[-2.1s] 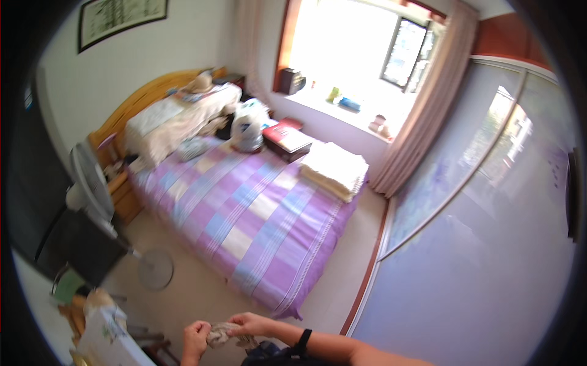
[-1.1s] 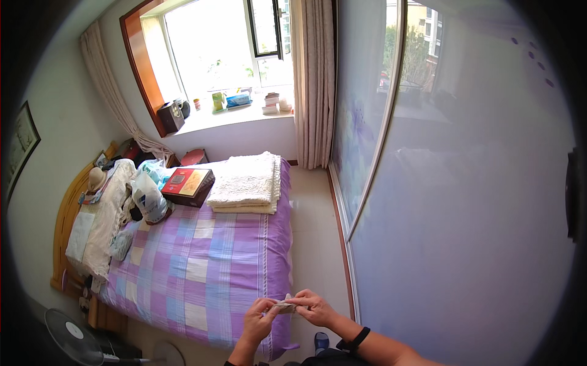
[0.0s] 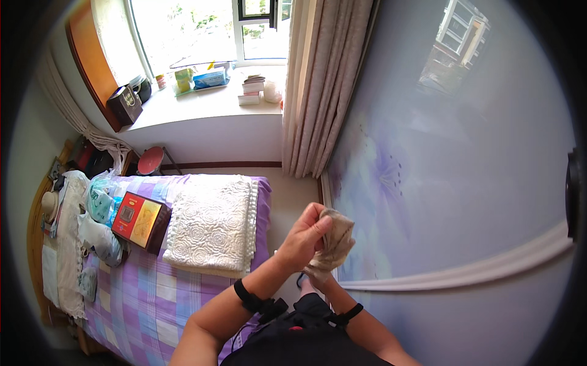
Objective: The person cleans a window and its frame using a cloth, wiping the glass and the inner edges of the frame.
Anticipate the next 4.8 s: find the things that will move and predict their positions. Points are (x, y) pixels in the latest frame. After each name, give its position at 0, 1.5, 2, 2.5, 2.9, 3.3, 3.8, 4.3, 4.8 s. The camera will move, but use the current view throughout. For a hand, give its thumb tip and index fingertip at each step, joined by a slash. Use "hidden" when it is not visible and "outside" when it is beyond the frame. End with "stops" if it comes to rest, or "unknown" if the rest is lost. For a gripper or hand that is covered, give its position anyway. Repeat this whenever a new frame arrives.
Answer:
beige cleaning cloth: (334, 243) (243, 129) (225, 119) (219, 110) (204, 113) (189, 116) (188, 132) (191, 131) (193, 125)
round red stool: (150, 160) (150, 160) (150, 160) (150, 160) (150, 160) (150, 160) (150, 160) (150, 160) (155, 171)
left hand: (325, 215)/(328, 218) (240, 129)/(241, 129) (215, 115)/(216, 113) (206, 97)/(210, 96) (196, 115)/(198, 116) (185, 115)/(191, 113) (184, 133)/(186, 134) (169, 167)/(172, 172) (154, 184)/(156, 190)
right hand: (303, 256)/(301, 247) (256, 131)/(256, 134) (234, 122)/(232, 127) (227, 124)/(225, 129) (208, 109)/(205, 115) (194, 113)/(191, 117) (191, 125)/(190, 130) (192, 130)/(192, 131) (194, 124)/(193, 126)

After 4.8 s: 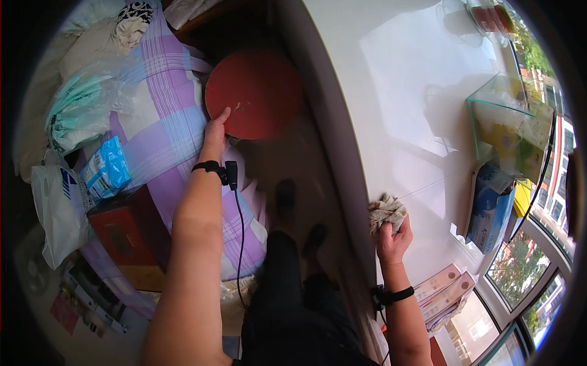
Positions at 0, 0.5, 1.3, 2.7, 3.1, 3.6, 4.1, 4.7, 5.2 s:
beige cleaning cloth: (387, 212) (384, 208) (371, 197) (379, 279) (374, 282) (376, 276) (381, 263) (381, 250) (406, 206)
round red stool: (254, 93) (271, 132) (292, 192) stops
left hand: (227, 107)/(228, 105) (248, 152)/(247, 146) (269, 209)/(269, 201) (281, 239)/(276, 233) (302, 263)/(296, 255) (374, 320)/(360, 298) (424, 246)/(414, 243) (419, 204)/(402, 202) (332, 179)/(326, 180)
right hand: (388, 220)/(387, 206) (386, 214)/(386, 205) (373, 203)/(380, 204) (379, 285)/(381, 277) (375, 288)/(378, 279) (377, 281)/(380, 276) (379, 271)/(383, 264) (384, 250)/(394, 245) (407, 213)/(411, 209)

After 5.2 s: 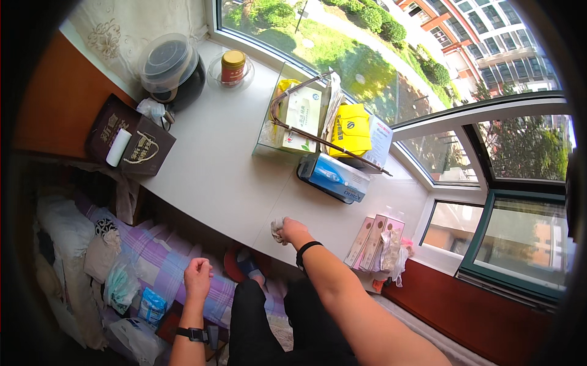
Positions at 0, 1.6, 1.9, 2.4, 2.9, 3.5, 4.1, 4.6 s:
beige cleaning cloth: (278, 230) (292, 247) (308, 269) (334, 284) (331, 273) (405, 232) (417, 249) (424, 261)
left hand: (206, 262)/(207, 262) (301, 259)/(304, 250) (332, 289)/(327, 279) (351, 303)/(349, 291) (331, 276)/(325, 254) (375, 216)/(368, 210) (414, 211)/(407, 209) (431, 192)/(429, 188)
right hand: (279, 233)/(285, 227) (305, 252)/(304, 242) (297, 255)/(284, 256) (328, 262)/(316, 266) (337, 254)/(323, 254) (412, 222)/(407, 216) (422, 241)/(416, 235) (431, 255)/(423, 247)

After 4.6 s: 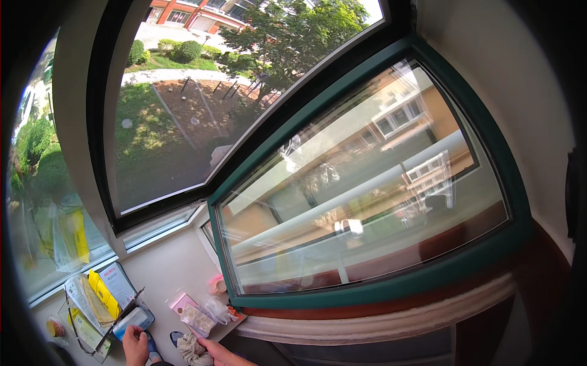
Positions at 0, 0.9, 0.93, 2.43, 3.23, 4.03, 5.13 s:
beige cleaning cloth: (192, 350) (509, 219) (504, 218) (246, 298) (285, 272) (404, 79) (229, 282)
left hand: (141, 336)/(138, 334) (148, 343)/(144, 340) (148, 343)/(145, 340) (245, 301)/(254, 288) (206, 297)/(216, 297) (171, 297)/(171, 295) (217, 269)/(236, 266)
right hand: (193, 339)/(183, 342) (510, 224)/(519, 211) (503, 220)/(513, 206) (276, 302)/(276, 284) (309, 259)/(303, 250) (391, 97)/(396, 73) (237, 305)/(247, 282)

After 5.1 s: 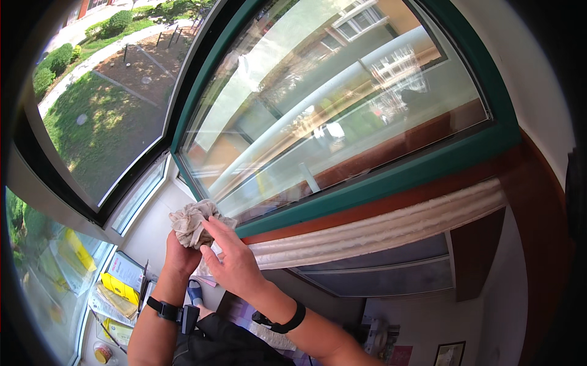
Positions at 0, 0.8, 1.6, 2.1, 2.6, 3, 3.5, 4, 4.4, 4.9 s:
beige cleaning cloth: (195, 223) (238, 163) (249, 127) outside outside (205, 101) outside (454, 100) (459, 109) (310, 169)
green-framed window sash: (321, 105) (327, 120) (324, 90) (326, 78) (331, 77) (321, 72) (344, 77) (336, 77) (318, 82) (332, 90)
left hand: (183, 214)/(200, 204) (226, 158)/(239, 148) (242, 118)/(247, 104) (352, 16)/outside outside (220, 91)/(207, 88) outside (452, 133)/(463, 102) (445, 141)/(470, 125) (309, 196)/(323, 179)
right hand: (206, 243)/(208, 217) (347, 196)/(376, 176) (344, 188)/(370, 178) (345, 198)/(371, 186) (342, 202)/(369, 192) (343, 202)/(366, 192) (335, 202)/(363, 191) (336, 195)/(363, 188) (339, 195)/(360, 186) (342, 194)/(362, 184)

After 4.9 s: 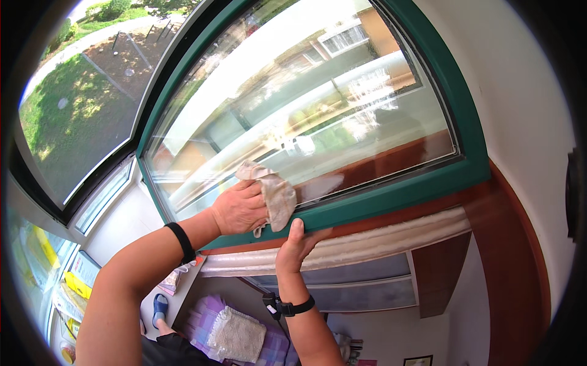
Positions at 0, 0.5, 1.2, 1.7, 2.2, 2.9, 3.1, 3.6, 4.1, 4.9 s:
beige cleaning cloth: (271, 193) (381, 159) (301, 20) (181, 118) (396, 74) (278, 151) (303, 145) (190, 219) (181, 231) (175, 191)
green-framed window sash: (303, 114) (303, 99) (294, 98) (303, 101) (293, 107) (299, 123) (268, 125) (241, 155) (235, 150) (244, 143)
left hand: (268, 219)/(282, 203) (363, 192)/(382, 176) (337, 32)/(313, 9) (195, 113)/(188, 107) (418, 114)/(401, 65) (310, 172)/(294, 139) (323, 177)/(306, 133) (198, 213)/(191, 208) (185, 223)/(177, 220) (187, 191)/(176, 181)
right hand: (299, 221)/(322, 212) (297, 223)/(325, 214) (297, 225)/(328, 215) (298, 227)/(325, 219) (290, 232)/(313, 222) (311, 219)/(325, 209) (324, 228)/(325, 204) (347, 228)/(342, 204) (346, 232)/(348, 209) (348, 239)/(350, 218)

